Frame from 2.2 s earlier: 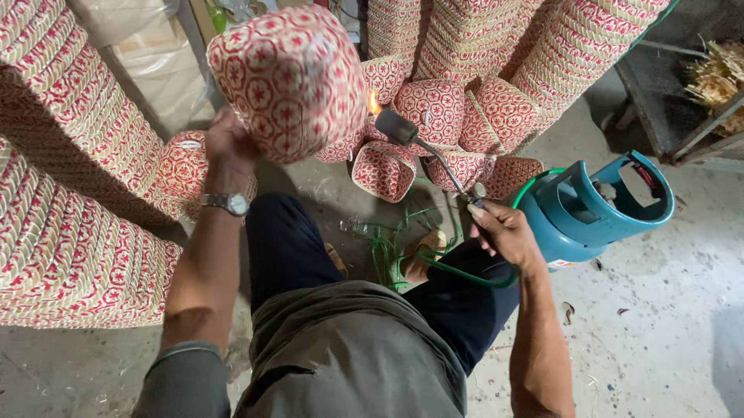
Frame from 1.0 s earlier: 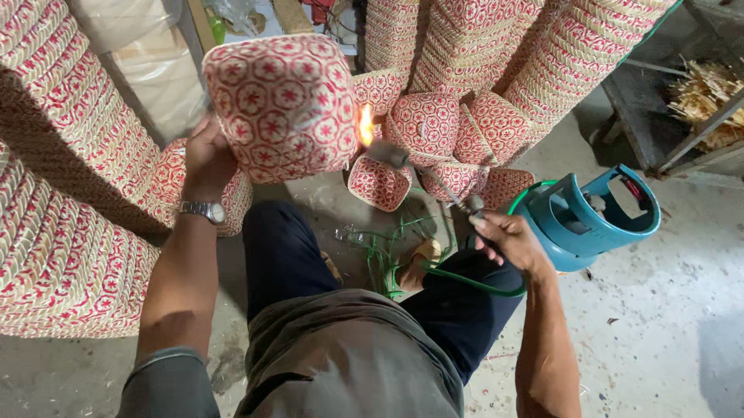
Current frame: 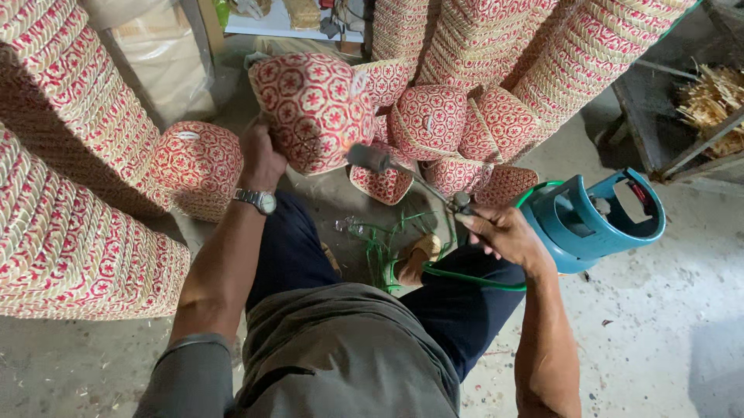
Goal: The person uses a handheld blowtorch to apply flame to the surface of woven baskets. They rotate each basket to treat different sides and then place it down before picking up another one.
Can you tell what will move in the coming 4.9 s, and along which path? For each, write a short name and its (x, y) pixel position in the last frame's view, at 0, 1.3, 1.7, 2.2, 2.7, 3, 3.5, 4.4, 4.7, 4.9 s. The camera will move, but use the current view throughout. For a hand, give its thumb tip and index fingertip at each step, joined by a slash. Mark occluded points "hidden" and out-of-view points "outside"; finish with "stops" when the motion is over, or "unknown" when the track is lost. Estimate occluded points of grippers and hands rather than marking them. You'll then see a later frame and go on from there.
gas blowtorch with green hose: (416, 179) (406, 114) (393, 106) (392, 111) (393, 110) (400, 108) (429, 87) (460, 102) stops
red-patterned woven basket with white loop: (314, 110) (194, 125) (173, 142) (182, 153) (185, 144) (183, 161) stops
left hand: (267, 110)/(278, 102) (175, 154)/(179, 147) (157, 176)/(159, 166) (153, 185)/(157, 179) (177, 149)/(132, 158) (207, 154)/(157, 130) (220, 158)/(178, 133) (291, 201)/(278, 191) stops
right hand: (465, 217)/(459, 221) (439, 164)/(439, 178) (424, 151)/(421, 159) (421, 154)/(419, 158) (422, 156)/(420, 161) (423, 152)/(423, 164) (429, 139)/(426, 151) (450, 158)/(449, 163) stops

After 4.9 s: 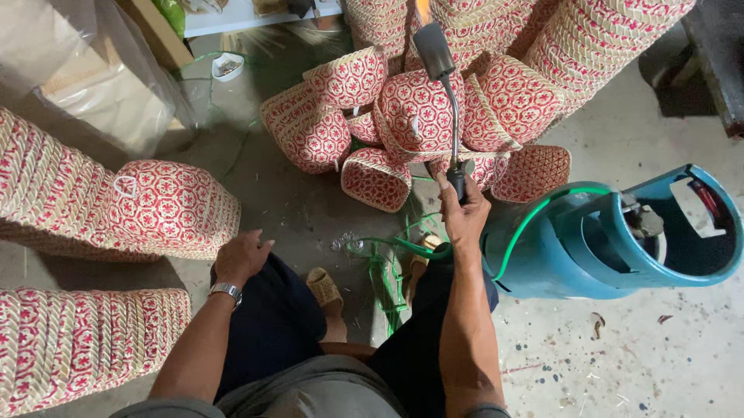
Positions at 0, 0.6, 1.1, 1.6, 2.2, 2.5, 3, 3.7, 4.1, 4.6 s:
gas blowtorch with green hose: (451, 101) (448, 107) (442, 111) (432, 111) (439, 116) (428, 134) (370, 222) (384, 254) (439, 249) (477, 282)
red-patterned woven basket with white loop: (348, 79) (348, 79) (332, 65) (331, 112) (333, 85) (283, 85) (221, 108) (204, 111) (243, 115) (302, 129)
left hand: (271, 243)/(258, 232) (319, 135)/(308, 101) (331, 104)/(321, 96) (339, 136)/(332, 129) (311, 76)/(313, 83) (230, 76)/(244, 66) (143, 118)/(173, 95) (129, 139)/(147, 111) (161, 136)/(183, 107) (194, 123)/(227, 95)
right hand: (443, 179)/(444, 185) (443, 184)/(445, 182) (435, 183)/(439, 184) (429, 186)/(433, 183) (438, 185)/(438, 183) (442, 204)/(439, 212) (414, 292)/(420, 291) (436, 348)/(437, 349) (469, 342)/(469, 355) (505, 378)/(500, 393)

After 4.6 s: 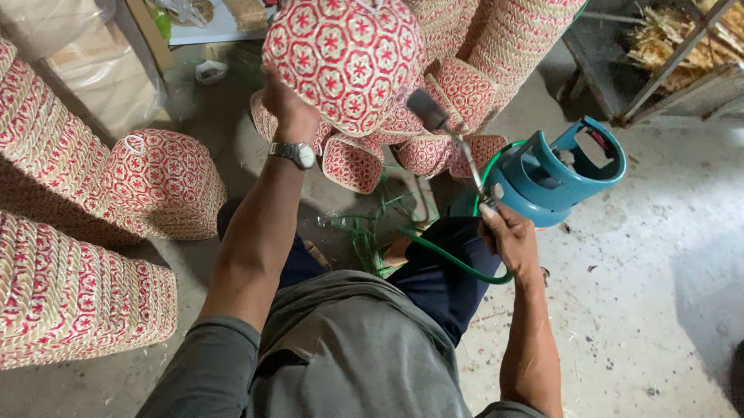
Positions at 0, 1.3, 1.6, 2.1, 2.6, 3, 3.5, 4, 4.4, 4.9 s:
gas blowtorch with green hose: (463, 149) (519, 159) (522, 152) (495, 148) (490, 160) (461, 171) (474, 161) (487, 157) (489, 152) (467, 145)
red-patterned woven basket with white loop: (344, 63) (385, 69) (388, 86) (379, 85) (360, 69) (350, 57) (351, 56) (336, 53) (335, 79) (331, 89)
left hand: (261, 66)/(281, 53) (309, 12)/(336, 7) (325, 24)/(336, 36) (335, 38)/(330, 60) (287, 41)/(298, 60) (282, 52)/(296, 60) (282, 58)/(302, 56) (249, 27)/(286, 14) (259, 20)/(282, 23) (279, 40)/(280, 64)
right hand: (487, 207)/(484, 228) (543, 222)/(533, 243) (548, 214)/(537, 236) (539, 209)/(534, 231) (524, 220)/(521, 241) (503, 228)/(502, 238) (499, 221)/(498, 236) (524, 221)/(518, 241) (524, 217)/(518, 237) (511, 209)/(511, 230)

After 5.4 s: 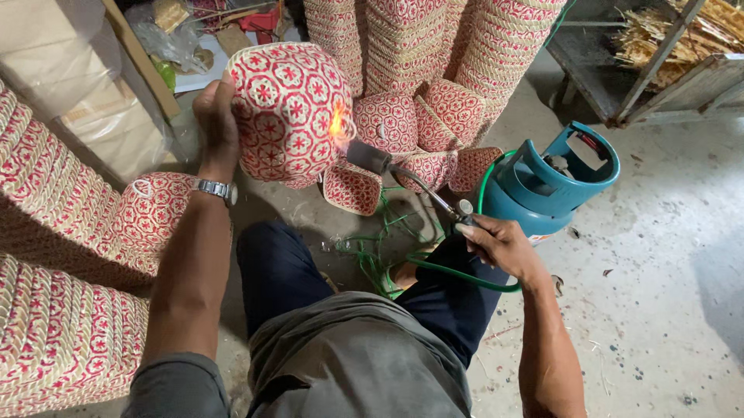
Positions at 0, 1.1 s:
gas blowtorch with green hose: (415, 181) (411, 138)
red-patterned woven basket with white loop: (289, 111) (304, 132)
left hand: (223, 78)/(239, 100) (299, 147)/(299, 153)
right hand: (465, 225)/(465, 235) (459, 181)/(461, 173)

